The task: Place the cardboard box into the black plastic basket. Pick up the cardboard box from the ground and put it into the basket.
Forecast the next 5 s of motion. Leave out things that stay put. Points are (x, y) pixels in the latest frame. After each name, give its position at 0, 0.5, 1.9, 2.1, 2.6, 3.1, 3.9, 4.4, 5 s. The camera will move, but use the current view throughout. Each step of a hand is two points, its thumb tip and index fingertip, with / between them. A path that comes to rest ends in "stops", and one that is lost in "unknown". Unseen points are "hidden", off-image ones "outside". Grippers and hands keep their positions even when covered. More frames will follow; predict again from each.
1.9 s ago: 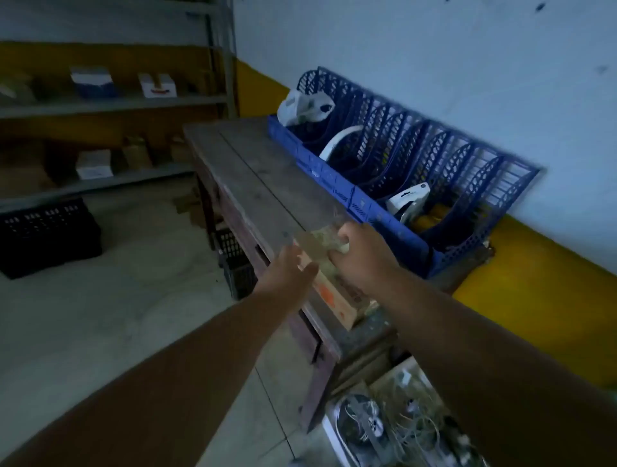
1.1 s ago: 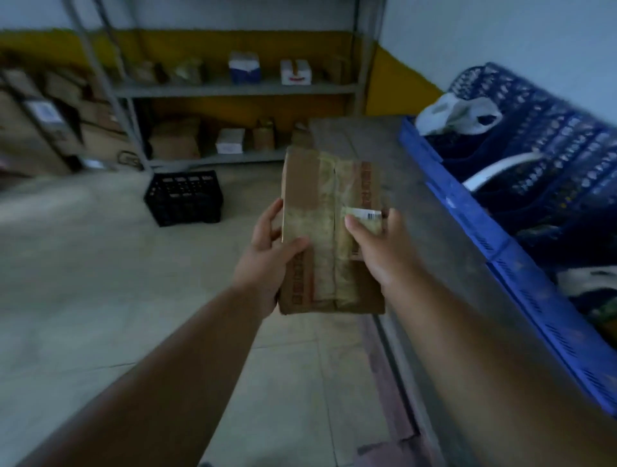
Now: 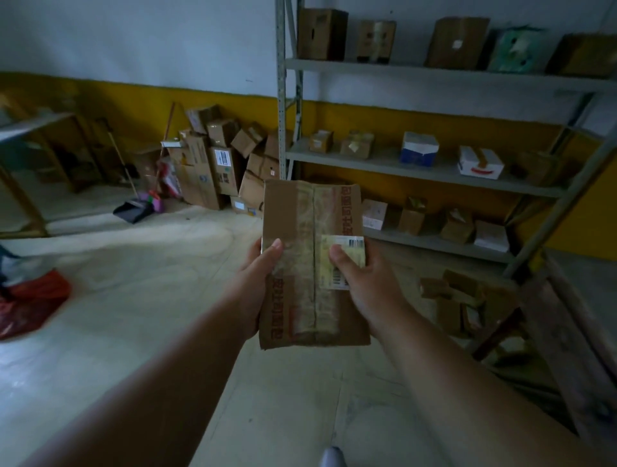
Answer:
taped cardboard box with red print: (314, 264) (312, 177) (308, 177) (307, 198) (306, 241) (302, 260) (301, 269) stops
left hand: (282, 245)/(286, 239) (292, 167)/(293, 167) (298, 170)/(300, 173) (299, 191)/(301, 194) (299, 237)/(300, 238) (297, 261)/(293, 250) (297, 242)/(300, 241) (302, 161)/(304, 160) (317, 127)/(319, 124)
right hand: (332, 245)/(336, 240) (323, 165)/(326, 165) (314, 173)/(318, 177) (313, 196)/(316, 199) (310, 240)/(313, 244) (305, 260)/(309, 264) (303, 244)/(309, 244) (313, 160)/(317, 159) (322, 127)/(337, 120)

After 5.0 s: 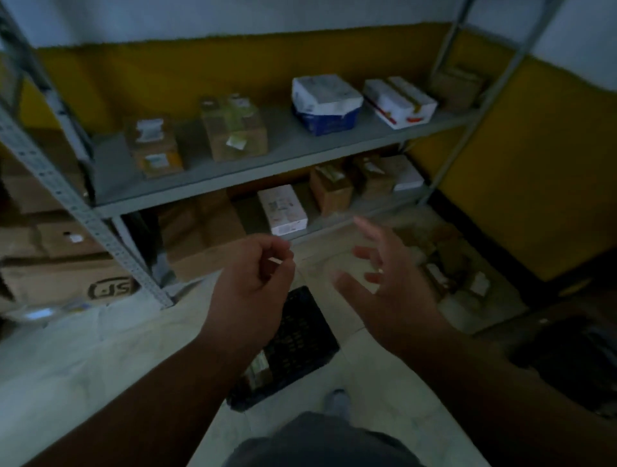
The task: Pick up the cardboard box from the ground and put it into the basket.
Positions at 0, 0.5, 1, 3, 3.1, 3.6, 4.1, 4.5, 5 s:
flat cardboard box with label and black print: (395, 263) (395, 263) hidden (394, 234) (403, 220) (439, 132) (449, 110) (444, 119) (333, 229)
left hand: (290, 259)/(293, 250) (495, 267)/(505, 260) (596, 213)/(615, 203) (402, 215)/(390, 223) (413, 194)/(398, 203) (469, 93)/(453, 107) (459, 73)/(461, 81) (485, 79)/(458, 81) (342, 203)/(340, 213)
right hand: (331, 272)/(352, 213) (554, 286)/(587, 252) outside (414, 222)/(413, 223) (422, 203)/(425, 206) (468, 105)/(470, 100) (492, 70)/(488, 68) (498, 81)/(485, 72) (372, 191)/(354, 189)

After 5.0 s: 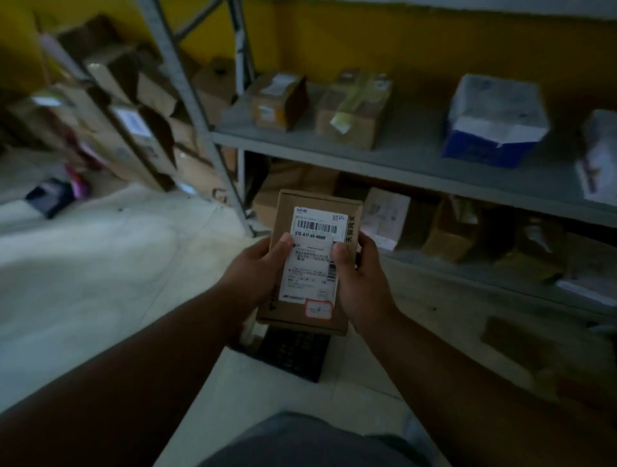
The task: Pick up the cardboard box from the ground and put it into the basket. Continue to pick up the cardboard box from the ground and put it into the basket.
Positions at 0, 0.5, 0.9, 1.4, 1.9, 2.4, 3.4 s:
flat cardboard box with label and black print: (310, 260) (251, 249) (251, 286) (250, 320) (245, 320) hidden hidden
left hand: (289, 234)/(295, 246) (231, 232)/(236, 240) (249, 295)/(234, 268) (250, 323)/(242, 306) (252, 330)/(247, 315) (254, 269)/(259, 256) outside
right hand: (334, 244)/(343, 231) (268, 236)/(277, 226) (263, 278)/(266, 282) (259, 318)/(258, 325) (254, 325)/(253, 323) (263, 267)/(274, 257) outside

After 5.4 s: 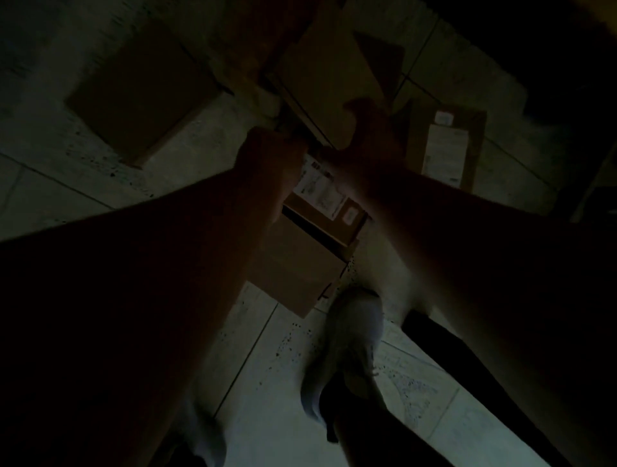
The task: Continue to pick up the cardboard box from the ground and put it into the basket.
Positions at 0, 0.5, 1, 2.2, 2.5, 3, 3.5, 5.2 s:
flat cardboard box with label and two red stickers: (328, 82) (267, 59) outside hidden hidden hidden hidden outside

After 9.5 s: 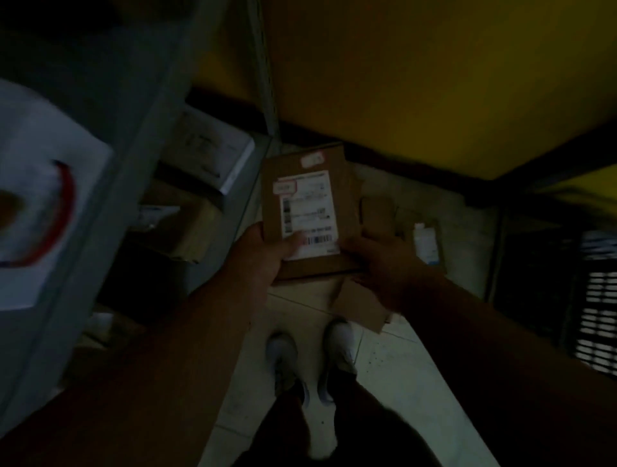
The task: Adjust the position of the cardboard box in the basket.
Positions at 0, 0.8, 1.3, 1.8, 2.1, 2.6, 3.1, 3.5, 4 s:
flat cardboard box with label and small stickers: (308, 214) hidden hidden hidden hidden outside outside outside outside

